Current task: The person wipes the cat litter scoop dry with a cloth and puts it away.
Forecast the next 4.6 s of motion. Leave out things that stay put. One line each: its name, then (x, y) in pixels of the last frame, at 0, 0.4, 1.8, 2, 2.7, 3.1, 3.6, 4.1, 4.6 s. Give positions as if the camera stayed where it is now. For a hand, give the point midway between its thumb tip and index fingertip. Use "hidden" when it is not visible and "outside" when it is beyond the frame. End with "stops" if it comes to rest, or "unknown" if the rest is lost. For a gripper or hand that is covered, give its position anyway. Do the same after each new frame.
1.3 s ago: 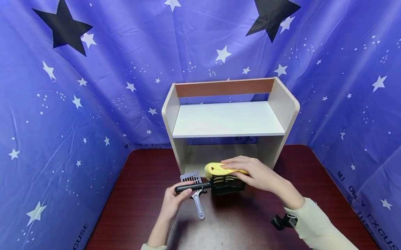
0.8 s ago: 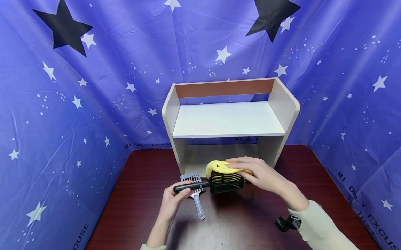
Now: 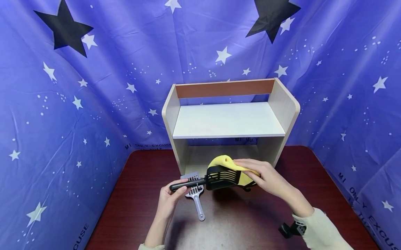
black litter scoop: (212, 179) (211, 178) (216, 180) (217, 182) (222, 186) (220, 186) (217, 183) (215, 180) (213, 175)
yellow cloth with black trim: (234, 172) (240, 173) (246, 169) (244, 168) (234, 172) (233, 173) (239, 173) (245, 175) (249, 177)
left hand: (189, 185) (189, 185) (193, 187) (195, 188) (201, 190) (199, 189) (196, 187) (193, 186) (190, 183)
right hand: (242, 168) (247, 169) (254, 162) (252, 161) (242, 168) (243, 172) (246, 170) (252, 168) (256, 170)

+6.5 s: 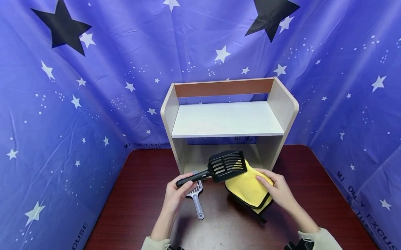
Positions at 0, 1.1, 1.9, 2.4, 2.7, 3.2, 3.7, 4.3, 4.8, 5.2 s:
yellow cloth with black trim: (250, 187) (250, 181) (250, 176) (247, 172) (245, 170) (242, 176) (238, 182) (234, 188) stops
left hand: (194, 180) (201, 185) (210, 194) (215, 197) (218, 197) (220, 194) (218, 190) (218, 187) (220, 188) (214, 187)
right hand: (259, 175) (259, 169) (257, 164) (252, 162) (250, 162) (245, 167) (241, 173) (237, 180) (233, 182) (238, 181)

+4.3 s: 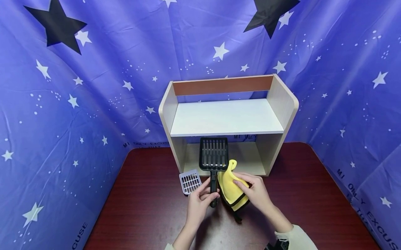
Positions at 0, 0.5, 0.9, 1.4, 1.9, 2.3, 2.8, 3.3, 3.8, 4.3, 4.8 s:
black litter scoop: (214, 165) (215, 166) (210, 165) (212, 167) (215, 170) (215, 170) (213, 167) (213, 164) (210, 160) (197, 141) (186, 123)
yellow cloth with black trim: (234, 187) (232, 190) (231, 187) (238, 173) (241, 166) (241, 169) (236, 179) (231, 187) (228, 189) (230, 191) (233, 193)
left hand: (217, 186) (219, 187) (213, 186) (215, 189) (217, 192) (217, 191) (216, 188) (216, 186) (213, 182) (200, 162) (190, 143)
right hand: (236, 178) (233, 181) (237, 179) (244, 164) (246, 157) (243, 160) (239, 171) (232, 179) (233, 181) (237, 182) (240, 184)

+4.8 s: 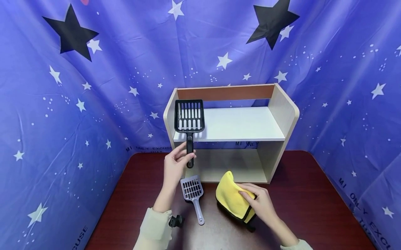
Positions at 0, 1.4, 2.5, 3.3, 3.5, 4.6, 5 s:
left hand: (193, 148) (190, 130) (176, 143) (174, 162) (176, 166) (190, 199) (193, 204)
right hand: (241, 189) (247, 191) stops

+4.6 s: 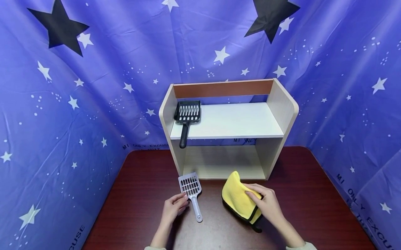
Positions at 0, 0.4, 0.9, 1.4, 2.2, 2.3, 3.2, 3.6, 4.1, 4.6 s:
light lavender litter scoop: (192, 192) (192, 192) (192, 192) (192, 192) (191, 193) (191, 193) (195, 191) (201, 189) (214, 190) (219, 193)
yellow cloth with black trim: (241, 198) (241, 198) (241, 198) (241, 198) (241, 199) (241, 199) (242, 199) (240, 205) (234, 203) (233, 198)
left hand: (188, 197) (191, 202) (193, 204) (195, 206) (196, 205) (196, 205) (196, 203) (196, 200) (204, 203) (209, 203)
right hand: (248, 189) (248, 190) (248, 190) (248, 190) (249, 191) (248, 191) (248, 189) (242, 196) (235, 194) (237, 183)

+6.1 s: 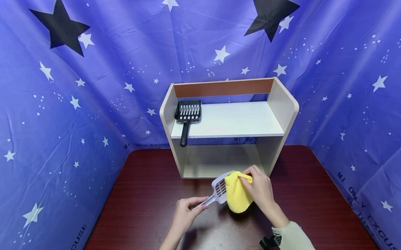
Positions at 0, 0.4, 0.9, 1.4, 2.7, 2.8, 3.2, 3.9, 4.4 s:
yellow cloth with black trim: (239, 192) (238, 191) (234, 194) (232, 195) (235, 195) (236, 195) (237, 194) (247, 180) (247, 169)
left hand: (210, 204) (209, 204) (211, 202) (212, 202) (214, 203) (213, 203) (212, 204) (205, 200) (203, 199)
right hand: (245, 177) (246, 179) (239, 180) (234, 182) (242, 179) (242, 179) (244, 179) (258, 169) (259, 163)

